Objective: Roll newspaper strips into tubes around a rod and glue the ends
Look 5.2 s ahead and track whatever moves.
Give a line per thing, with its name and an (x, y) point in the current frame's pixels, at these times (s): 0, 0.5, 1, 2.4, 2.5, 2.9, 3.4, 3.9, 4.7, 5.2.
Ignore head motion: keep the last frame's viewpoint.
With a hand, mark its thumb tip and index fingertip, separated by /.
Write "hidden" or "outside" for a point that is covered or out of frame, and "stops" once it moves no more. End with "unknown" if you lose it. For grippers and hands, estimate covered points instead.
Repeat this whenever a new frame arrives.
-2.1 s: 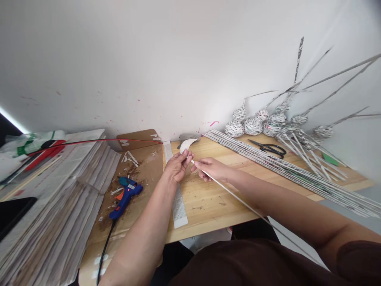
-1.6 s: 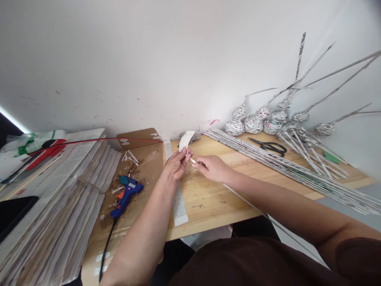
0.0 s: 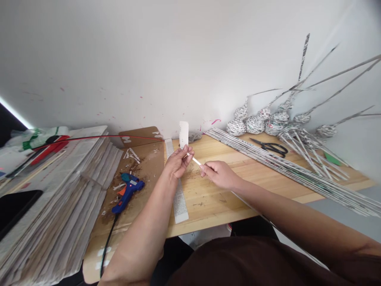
rolled newspaper tube: (233, 194) (231, 195) (233, 192) (229, 191) (228, 192) (225, 194) (229, 192) (231, 191) (227, 191) (224, 193)
right hand: (200, 165)/(203, 176) (206, 167)/(205, 180) (195, 164)/(200, 170) (192, 161)/(193, 166) (192, 161)/(194, 168) (193, 166)/(198, 170) (197, 165)/(201, 170) (196, 166)/(202, 171) (194, 159)/(193, 165) (195, 158)/(196, 164)

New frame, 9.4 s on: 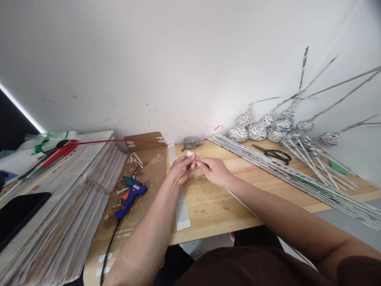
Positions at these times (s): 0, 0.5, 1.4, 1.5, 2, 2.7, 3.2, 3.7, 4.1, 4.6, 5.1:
rolled newspaper tube: (234, 196) (229, 196) (227, 197) (230, 195) (228, 185) (233, 198) (225, 210) (197, 236) (167, 256) (156, 263) (146, 271)
blue hot glue gun: (132, 195) (132, 195) (132, 195) (132, 195) (132, 195) (132, 195) (132, 195) (132, 195) (128, 194) (142, 181) (150, 192)
left hand: (195, 155)/(195, 156) (196, 156)/(196, 155) (194, 156)/(194, 154) (192, 155)/(193, 154) (190, 154)/(190, 154) (197, 155)/(198, 153) (193, 172)/(192, 167) (169, 205)/(167, 197) (126, 232)/(126, 229) (104, 245)/(102, 244) (103, 241)/(103, 236)
right hand: (197, 164)/(197, 169) (199, 163)/(201, 168) (201, 165)/(199, 175) (204, 168)/(202, 178) (210, 177)/(210, 183) (200, 160)/(198, 170) (194, 178)/(193, 176) (169, 203)/(172, 204) (127, 207)/(123, 204) (138, 198)/(140, 193) (136, 222)/(139, 210)

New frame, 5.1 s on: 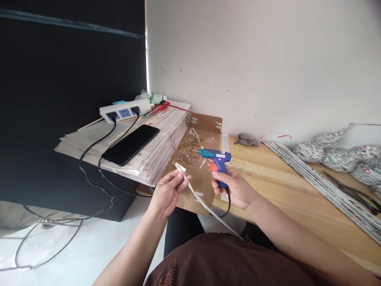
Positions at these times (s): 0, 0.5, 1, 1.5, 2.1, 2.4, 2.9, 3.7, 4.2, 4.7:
rolled newspaper tube: (207, 207) (219, 210) (221, 211) (220, 211) (218, 209) (217, 209) (213, 209) (213, 214) (213, 181) (231, 183)
blue hot glue gun: (218, 160) (234, 173) (235, 176) (235, 177) (237, 172) (234, 173) (220, 159) (197, 153) (200, 155) (200, 155)
left hand: (183, 174)/(183, 171) (198, 173)/(198, 168) (201, 173)/(200, 168) (200, 173)/(199, 168) (197, 173)/(194, 169) (196, 175)/(193, 170) (189, 175)/(186, 170) (190, 181)/(187, 175) (202, 170)/(200, 166) (223, 177)/(221, 175)
right hand: (214, 173)/(211, 168) (235, 184)/(225, 185) (234, 189)/(228, 190) (233, 190)/(227, 191) (235, 185)/(229, 188) (233, 184)/(225, 188) (220, 161)/(220, 168) (196, 150)/(194, 155) (212, 185)/(214, 192) (235, 182)/(234, 194)

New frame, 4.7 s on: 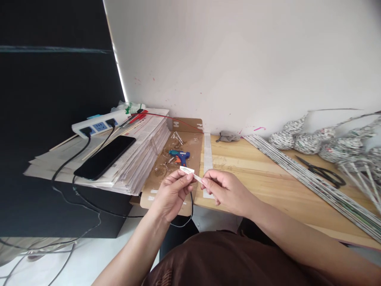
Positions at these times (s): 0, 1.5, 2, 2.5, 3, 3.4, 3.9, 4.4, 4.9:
rolled newspaper tube: (200, 180) (211, 186) (211, 184) (215, 187) (223, 183) (228, 190) (233, 190) (241, 193) (254, 200)
left hand: (192, 175)/(191, 174) (206, 182)/(203, 181) (202, 185)/(198, 167) (202, 186)/(200, 181) (199, 175)/(197, 172) (221, 185)/(217, 172) (224, 180)/(218, 169) (237, 188)/(227, 173) (239, 186)/(228, 171)
right hand: (203, 179)/(204, 190) (215, 184)/(216, 192) (218, 188)/(214, 190) (218, 193)/(211, 188) (227, 188)/(226, 195) (229, 195)/(231, 207) (240, 193)/(230, 199) (248, 198)/(242, 204) (265, 207)/(259, 215)

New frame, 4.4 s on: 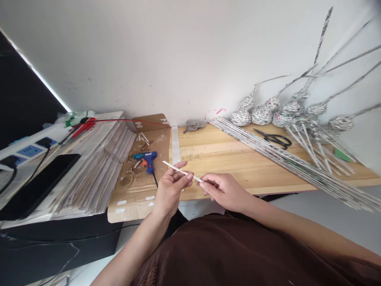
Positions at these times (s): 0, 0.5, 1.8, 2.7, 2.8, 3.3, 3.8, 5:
rolled newspaper tube: (198, 180) (212, 182) hidden hidden hidden hidden hidden hidden
left hand: (192, 177)/(186, 163) (196, 173)/(189, 161) (163, 195)/(166, 194) (141, 191)/(143, 190) (151, 186)/(156, 186) (178, 187)/(185, 180) (185, 195)/(192, 187) (181, 192)/(188, 187)
right hand: (203, 183)/(201, 190) (221, 186)/(219, 194) (250, 136)/(253, 129) (241, 141)/(240, 136) (234, 146)/(231, 141) (186, 183)/(182, 178) (193, 182)/(191, 185) (191, 190)/(184, 189)

